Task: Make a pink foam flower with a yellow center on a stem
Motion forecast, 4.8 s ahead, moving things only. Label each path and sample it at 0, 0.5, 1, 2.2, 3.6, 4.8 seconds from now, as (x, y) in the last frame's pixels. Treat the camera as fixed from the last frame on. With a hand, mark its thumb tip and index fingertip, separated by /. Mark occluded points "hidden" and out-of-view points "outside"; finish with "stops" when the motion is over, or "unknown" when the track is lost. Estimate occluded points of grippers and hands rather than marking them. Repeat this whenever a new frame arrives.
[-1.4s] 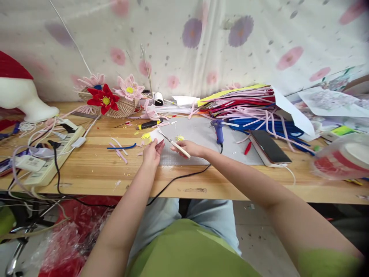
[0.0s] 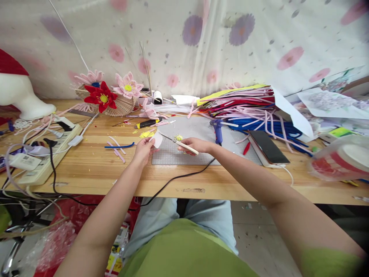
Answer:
left hand: (156, 139)/(154, 138) (160, 137)/(157, 136) (156, 135)/(152, 133) (158, 135)/(151, 132) (163, 138)/(153, 135) (158, 137)/(148, 130)

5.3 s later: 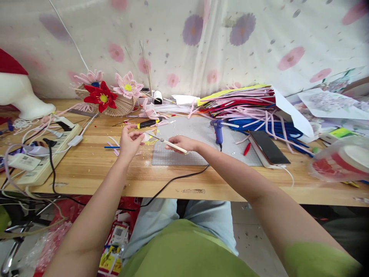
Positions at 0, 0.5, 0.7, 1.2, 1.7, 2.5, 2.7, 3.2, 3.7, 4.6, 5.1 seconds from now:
white-handled scissors: (168, 143) (168, 143) (169, 142) (179, 128) (182, 128) (184, 130) (187, 131) (189, 127) (192, 124) (197, 130) (196, 132)
white paper offcut with a hole: hidden hidden hidden (152, 139) (151, 128) hidden hidden hidden (103, 140) stops
left hand: (145, 135)/(136, 127) (144, 135)/(135, 126) (140, 134)/(132, 126) (153, 144)/(149, 140) (155, 131)/(152, 132) (157, 132)/(156, 131) (151, 126)/(150, 125) (129, 127)/(126, 126) (199, 151)/(194, 148) (187, 151)/(187, 149) (189, 149)/(188, 151)
right hand: (164, 148)/(172, 150) (164, 149)/(172, 150) (164, 149)/(172, 148) (176, 128)/(180, 136) (179, 127)/(182, 136) (182, 129)/(184, 138) (184, 130)/(187, 138) (186, 123)/(186, 133) (190, 118)/(187, 130) (191, 131)/(197, 137) (190, 132)/(195, 138)

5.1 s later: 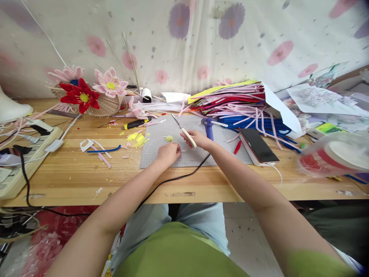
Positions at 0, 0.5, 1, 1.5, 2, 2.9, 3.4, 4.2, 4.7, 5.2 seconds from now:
white-handled scissors: (185, 132) (190, 134) (189, 136) (191, 133) (192, 128) stops
left hand: (179, 151)/(179, 152) (137, 128)/(134, 130) (163, 122)/(163, 122) (166, 116)/(166, 117) (164, 126)/(163, 126) (158, 130)/(158, 130) (156, 130)/(156, 130) (161, 128)/(162, 128) (167, 134)/(166, 134) (168, 133)/(166, 136)
right hand: (179, 133)/(185, 139) (187, 137)/(193, 141) (189, 140)/(195, 139) (190, 138)/(197, 136) (180, 127)/(180, 122) (177, 126)/(174, 123) (175, 131)/(173, 132) (174, 134)/(173, 134) stops

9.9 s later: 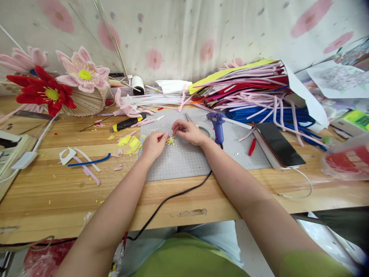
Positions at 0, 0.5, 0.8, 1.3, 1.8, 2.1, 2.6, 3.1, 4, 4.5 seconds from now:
left hand: (167, 134)/(168, 138) (161, 129)/(166, 134) (166, 139)/(164, 136) (172, 145)/(167, 136) (173, 145)/(166, 136) (171, 145)/(166, 136) (169, 145)/(166, 136) (170, 145)/(166, 136) (174, 145)/(167, 135) (163, 143)/(162, 136)
right hand: (179, 133)/(173, 131) (178, 135)/(171, 133) (179, 132)/(173, 130) (178, 142)/(175, 134) (179, 141)/(176, 135) (180, 142)/(177, 136) (177, 143)/(176, 138) (175, 144)/(176, 138) (180, 143)/(177, 137) (180, 141)/(179, 139)

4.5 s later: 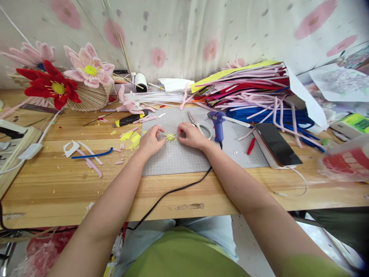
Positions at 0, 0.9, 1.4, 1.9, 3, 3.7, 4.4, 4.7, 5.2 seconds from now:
white-handled scissors: (198, 126) (198, 126) (198, 126) (198, 126) (198, 126) (194, 131) (181, 129) (166, 141) (162, 148)
small white paper circle: hidden hidden hidden hidden (159, 133) (155, 134) (152, 128) (148, 128) (145, 135)
left hand: (164, 139)/(163, 133) (165, 137)/(161, 132) (169, 142)/(162, 132) (151, 128)/(154, 126) (159, 134)/(158, 133) (156, 135)/(152, 132) (154, 131)/(154, 129) (152, 132)/(156, 130) (153, 138)/(157, 135)
right hand: (180, 138)/(180, 136) (179, 139)/(179, 136) (180, 139)/(180, 135) (188, 132)/(184, 131) unknown

